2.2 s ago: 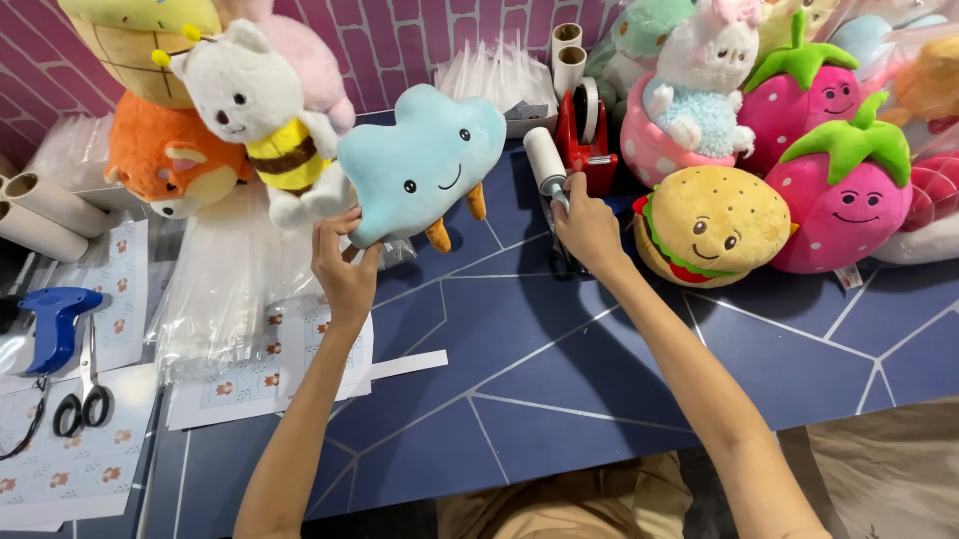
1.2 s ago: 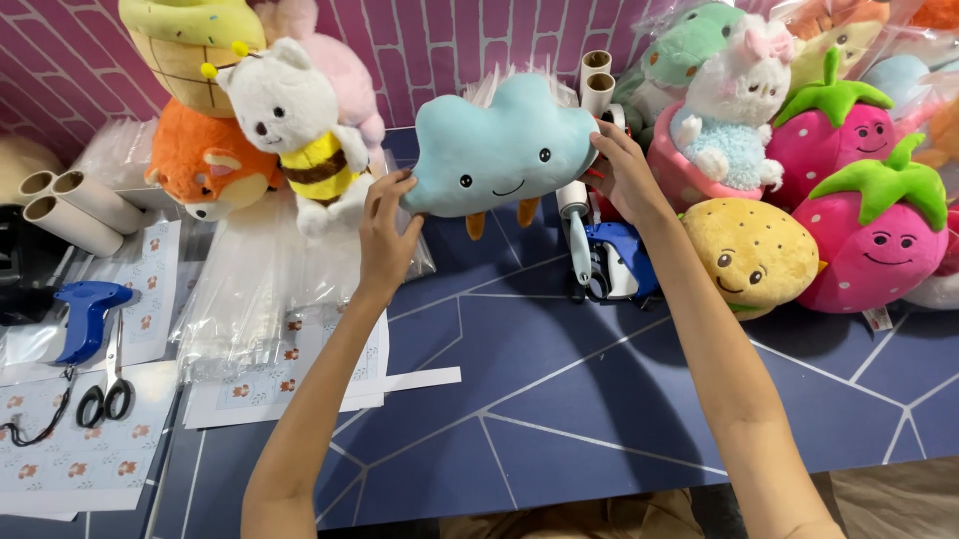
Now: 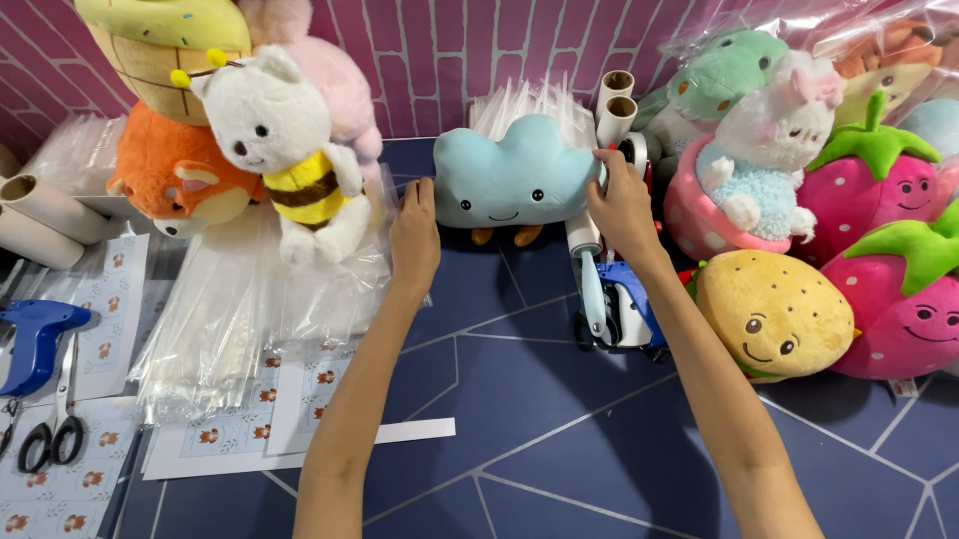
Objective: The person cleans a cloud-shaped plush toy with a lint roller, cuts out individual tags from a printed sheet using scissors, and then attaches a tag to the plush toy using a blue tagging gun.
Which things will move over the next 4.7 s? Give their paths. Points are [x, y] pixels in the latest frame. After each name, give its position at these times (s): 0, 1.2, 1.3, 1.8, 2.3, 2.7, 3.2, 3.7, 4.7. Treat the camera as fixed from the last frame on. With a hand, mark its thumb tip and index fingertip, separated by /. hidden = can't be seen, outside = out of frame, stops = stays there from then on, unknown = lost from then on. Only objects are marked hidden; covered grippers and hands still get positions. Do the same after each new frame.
blue cloud plush toy: [514, 178] [496, 178] [494, 179] [485, 186] stops
printed sheet with one row of tags: [307, 398] [307, 398] [307, 398] [307, 398] [307, 398] [327, 399] [396, 380] [415, 374] [450, 396]
left hand: [421, 216]/[429, 184] [405, 228]/[408, 185] [407, 227]/[409, 184] [377, 279]/[373, 262] [331, 396]/[323, 376] [312, 363]/[322, 352] [311, 359]/[320, 350] [365, 359]/[375, 348] [364, 337]/[372, 334]
right hand: [594, 181]/[596, 153] [571, 183]/[578, 156] [579, 186]/[583, 156] [504, 313]/[496, 310] [375, 457]/[370, 425] [389, 442]/[394, 442] [483, 410]/[486, 410] [444, 423]/[425, 404] [506, 481]/[490, 460]

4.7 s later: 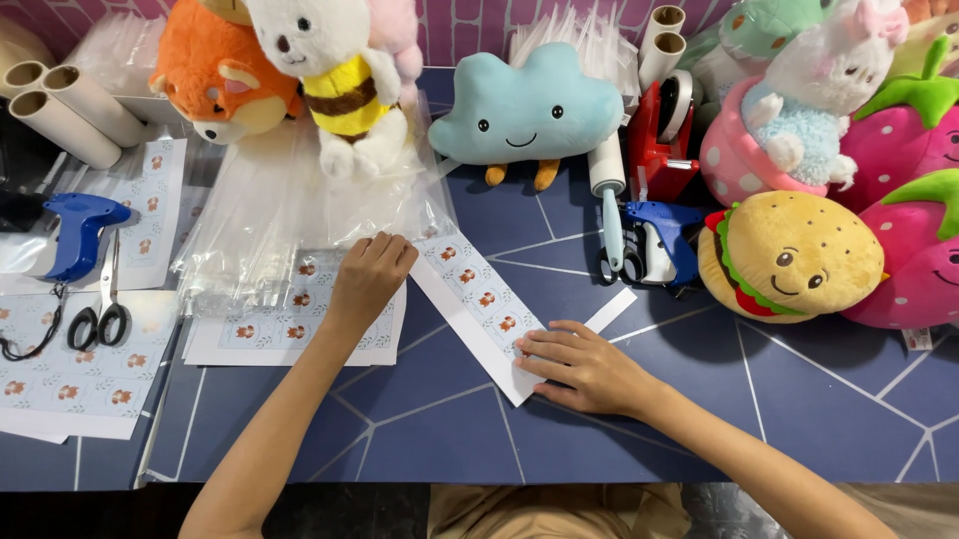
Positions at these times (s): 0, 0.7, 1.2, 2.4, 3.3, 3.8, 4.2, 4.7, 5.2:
printed sheet with one row of tags: [482, 304] [537, 308] [551, 314] [525, 156] [539, 165] [555, 146] [539, 139] [520, 139] [488, 160]
left hand: [396, 253]/[405, 250] [422, 262]/[417, 250] [484, 297]/[456, 261] [495, 189]/[487, 161] [470, 219]/[471, 170] [468, 212]/[449, 187] [409, 190]/[399, 157] [396, 182]/[369, 122] [543, 191]/[537, 194]
right hand: [531, 385]/[517, 365] [596, 358]/[609, 336] [597, 357]/[613, 323] [543, 263]/[531, 232] [549, 201]/[547, 174] [550, 174]/[551, 156] [605, 164]/[603, 148] [627, 157]/[617, 163] [596, 181]/[594, 204]

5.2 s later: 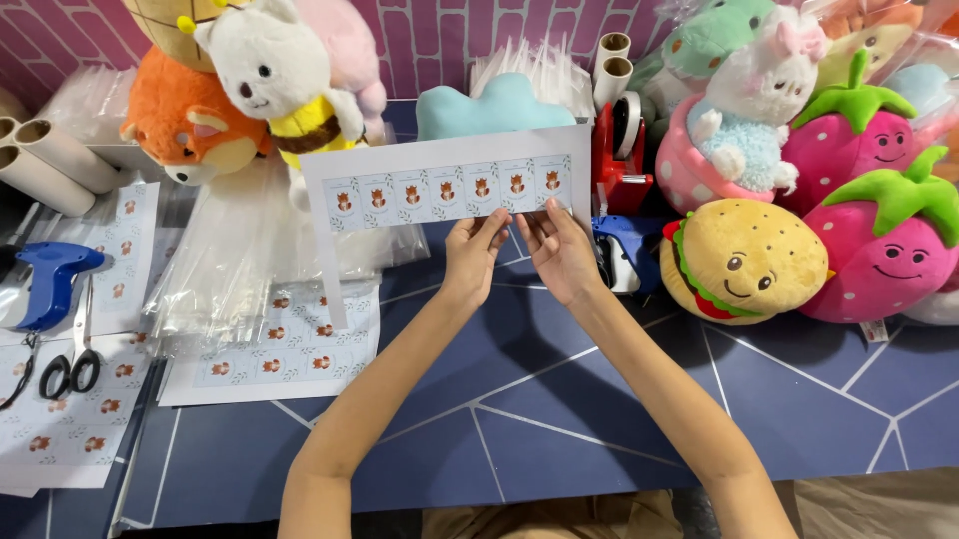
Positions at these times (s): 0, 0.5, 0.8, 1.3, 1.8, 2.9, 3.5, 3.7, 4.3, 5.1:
printed sheet with one row of tags: [447, 183] [436, 191] [436, 188] [430, 166] [419, 161] [425, 161] [435, 145] [437, 143] [452, 151] [457, 153]
black-handled scissors: [592, 274] [592, 274] [592, 274] [592, 274] [581, 273] [630, 300] [574, 248] [556, 262] [541, 208] [538, 199]
left hand: [503, 209]/[498, 212] [491, 212]/[491, 212] [510, 215]/[506, 215] [512, 188]/[506, 190] [504, 179]/[498, 182] [507, 186]/[504, 189] [520, 175]/[514, 184] [518, 175]/[511, 184] [529, 185]/[522, 197] [530, 188]/[525, 204]
right hand: [552, 197]/[551, 218] [561, 213]/[580, 186] [537, 197]/[541, 184] [591, 287]/[592, 279] [571, 291]/[586, 284] [643, 337]/[637, 307] [566, 298]/[568, 260] [548, 314]/[553, 276] [534, 266]/[535, 230] [534, 258]/[536, 222]

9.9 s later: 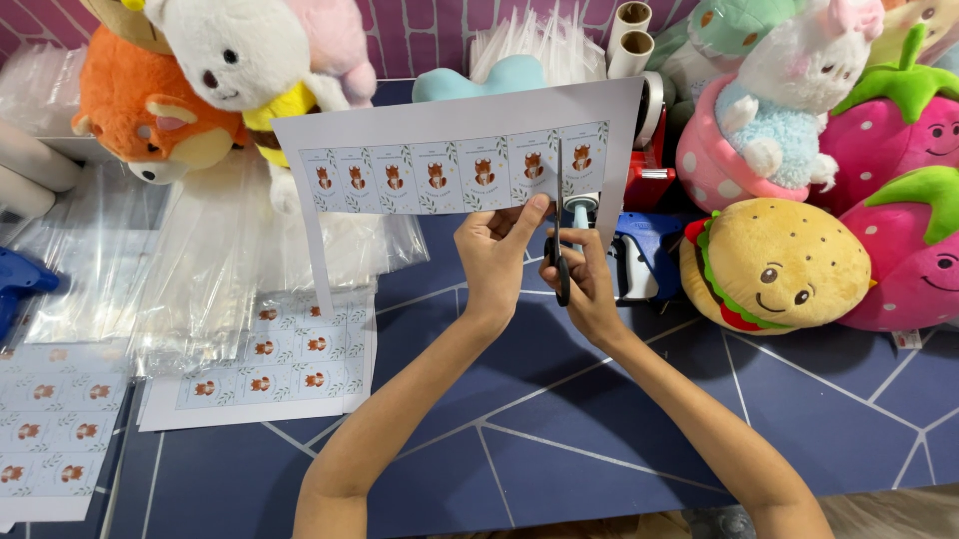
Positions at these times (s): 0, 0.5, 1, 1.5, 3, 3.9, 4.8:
printed sheet with one row of tags: [458, 160] [459, 160] [459, 161] [462, 163] [476, 174] [485, 180] [485, 182]
black-handled scissors: [557, 228] [559, 228] [559, 229] [562, 229] [575, 222] stops
left hand: [544, 204]/[541, 215] [545, 204]/[541, 215] [546, 203]/[542, 216] [549, 205]/[544, 219] [560, 219]/[555, 224] stops
right hand: [542, 264]/[551, 231] [544, 264]/[552, 232] [542, 265]/[552, 235] [541, 268]/[554, 236] [553, 258]/[569, 230] [561, 257]/[575, 226] [556, 252]/[575, 224]

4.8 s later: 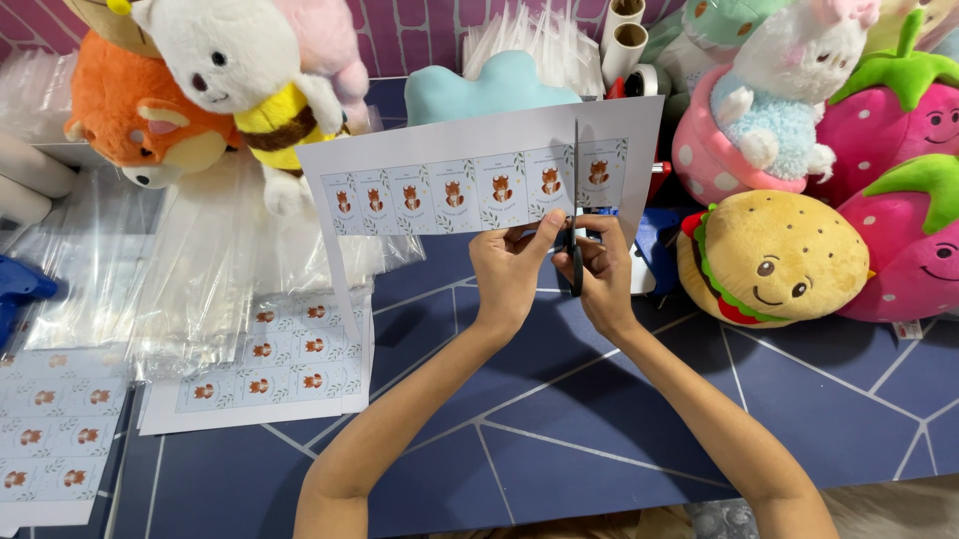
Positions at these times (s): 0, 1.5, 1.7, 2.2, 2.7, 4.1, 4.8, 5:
printed sheet with one row of tags: [478, 180] [464, 171] [450, 166] [436, 158] [458, 166] [432, 191] [419, 197] [427, 189]
black-handled scissors: [574, 213] [568, 215] [560, 246] [690, 230] [681, 174] [675, 171] [608, 271] [601, 262]
left hand: [558, 217]/[550, 214] [550, 217]/[542, 216] [536, 207]/[529, 207] [529, 189]/[524, 187] [541, 204]/[536, 195] [548, 189]/[535, 191] [542, 192]/[528, 199] [552, 204]/[538, 209]
right hand: [551, 249]/[569, 221] [547, 249]/[556, 222] [541, 275]/[547, 244] [643, 257]/[661, 221] [610, 192]/[643, 168] [619, 186]/[642, 167] [593, 303]/[581, 286] [586, 295]/[577, 280]

